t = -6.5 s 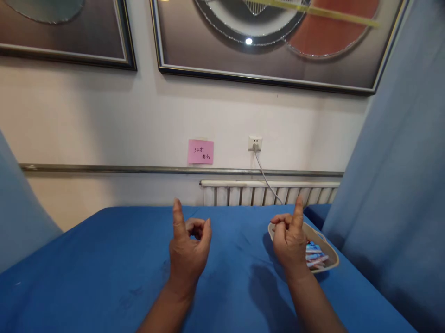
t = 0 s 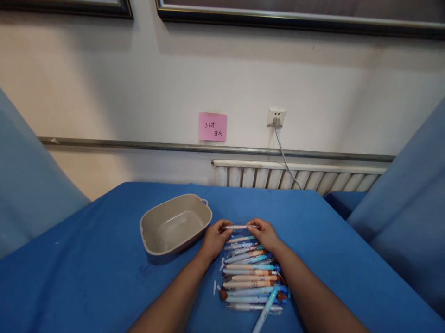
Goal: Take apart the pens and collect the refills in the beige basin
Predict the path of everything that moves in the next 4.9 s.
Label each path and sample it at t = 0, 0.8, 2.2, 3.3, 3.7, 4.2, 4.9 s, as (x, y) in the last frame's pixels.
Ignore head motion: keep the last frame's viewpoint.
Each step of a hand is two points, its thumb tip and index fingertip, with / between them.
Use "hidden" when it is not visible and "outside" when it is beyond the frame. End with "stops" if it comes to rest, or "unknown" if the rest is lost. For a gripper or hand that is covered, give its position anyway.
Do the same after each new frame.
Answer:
pink pen: (237, 227) (239, 226) (252, 219) (252, 223) (249, 220) stops
left hand: (234, 228)/(233, 226) (228, 221)/(231, 231) (226, 226)/(229, 219) (225, 231)/(231, 226) (228, 227)/(232, 225) (236, 239)/(239, 235) (234, 233)/(236, 233)
right hand: (248, 227)/(247, 229) (250, 225)/(250, 228) (261, 219)/(260, 222) (259, 227)/(254, 221) (254, 239)/(249, 236) (251, 237)/(246, 235) (251, 234)/(246, 232)

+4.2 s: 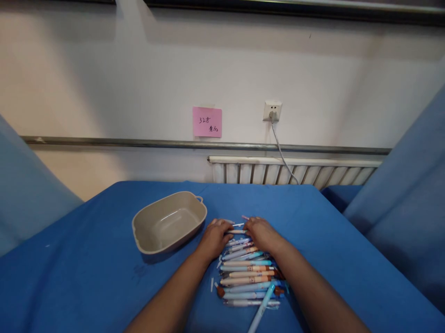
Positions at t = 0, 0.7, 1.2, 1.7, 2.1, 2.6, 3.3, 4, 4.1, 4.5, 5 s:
left hand: (233, 236)/(236, 232) (231, 231)/(232, 230) (234, 230)/(235, 233) (232, 223)/(231, 234) (229, 221)/(230, 226) (232, 227)/(231, 218) (232, 228)/(232, 217) (232, 227)/(233, 223) (229, 223)/(232, 222) (228, 222)/(230, 220) (231, 226)/(231, 219)

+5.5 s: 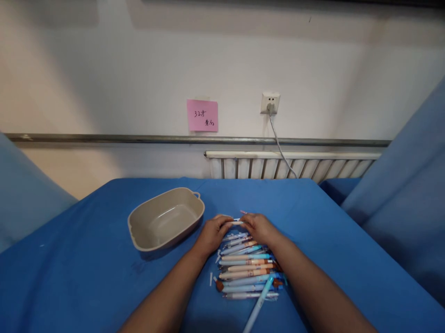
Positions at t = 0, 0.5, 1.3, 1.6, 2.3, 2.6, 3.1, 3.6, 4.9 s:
cream pen with teal top: (236, 223) (232, 221) (235, 223) (229, 221) (226, 220) (231, 219) stops
left hand: (232, 224)/(236, 222) (232, 223)/(231, 215) (227, 219)/(231, 219) (225, 219)/(224, 216) (227, 223)/(228, 210) (229, 222)/(231, 224) (227, 227)/(229, 223) (225, 226)/(227, 222) (232, 231)/(229, 234)
right hand: (241, 225)/(238, 225) (242, 223)/(237, 222) (244, 225)/(241, 223) (249, 222)/(247, 221) (252, 218)/(249, 217) (247, 223)/(244, 221) (253, 220)/(250, 218) (260, 217)/(257, 214) (245, 238)/(243, 236)

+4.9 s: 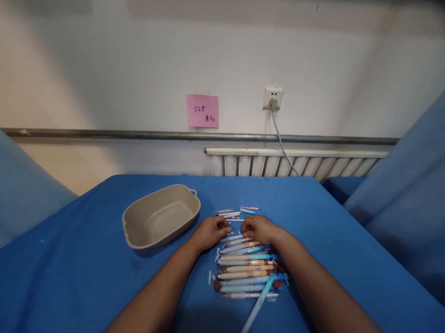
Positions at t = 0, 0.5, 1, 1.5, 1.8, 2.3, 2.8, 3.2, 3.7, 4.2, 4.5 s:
lavender-blue pen: (233, 238) (237, 225) (234, 222) (235, 220) (253, 218) (255, 221) (255, 221) (254, 222) (255, 222) (259, 222) (259, 222)
left hand: (232, 230)/(228, 232) (230, 227)/(234, 227) (231, 219)/(231, 224) (224, 217)/(222, 225) (224, 219)/(222, 225) (222, 218)/(221, 224) (224, 224)/(222, 224) (227, 225)/(225, 225) (227, 226)/(227, 226) (231, 242)/(234, 240) (232, 237)/(232, 242)
right hand: (245, 236)/(243, 235) (240, 230)/(239, 230) (240, 223)/(239, 226) (249, 219)/(248, 221) (253, 219)/(251, 219) (255, 223)/(254, 223) (255, 222)/(252, 220) (254, 225)/(250, 222) (255, 223)/(252, 220) (244, 241)/(241, 240) (241, 235)/(239, 236)

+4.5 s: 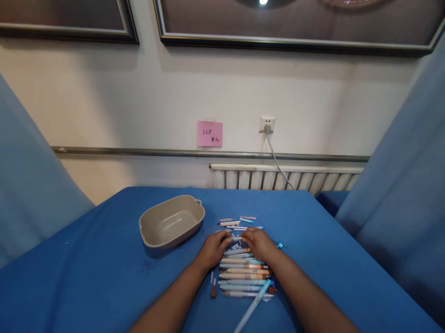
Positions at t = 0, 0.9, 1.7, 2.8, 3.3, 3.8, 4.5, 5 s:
pale pen with pink and blue top: (237, 239) (236, 235) (233, 235) (241, 228) (242, 233) (247, 233) hidden hidden
gray-blue pen with orange top: hidden hidden hidden (241, 253) (241, 253) (241, 253) (241, 253) (239, 243)
left hand: (233, 241)/(233, 246) (231, 235)/(232, 237) (232, 237)/(232, 237) (224, 230)/(224, 233) (227, 233)/(227, 233) (224, 236)/(225, 233) (230, 240)/(229, 241) (233, 243)/(233, 241)
right hand: (241, 241)/(239, 243) (242, 236)/(240, 238) (242, 237)/(239, 238) (256, 227)/(256, 229) (252, 237)/(252, 238) (257, 234)/(256, 230) (250, 246)/(246, 242) (248, 244)/(246, 245)

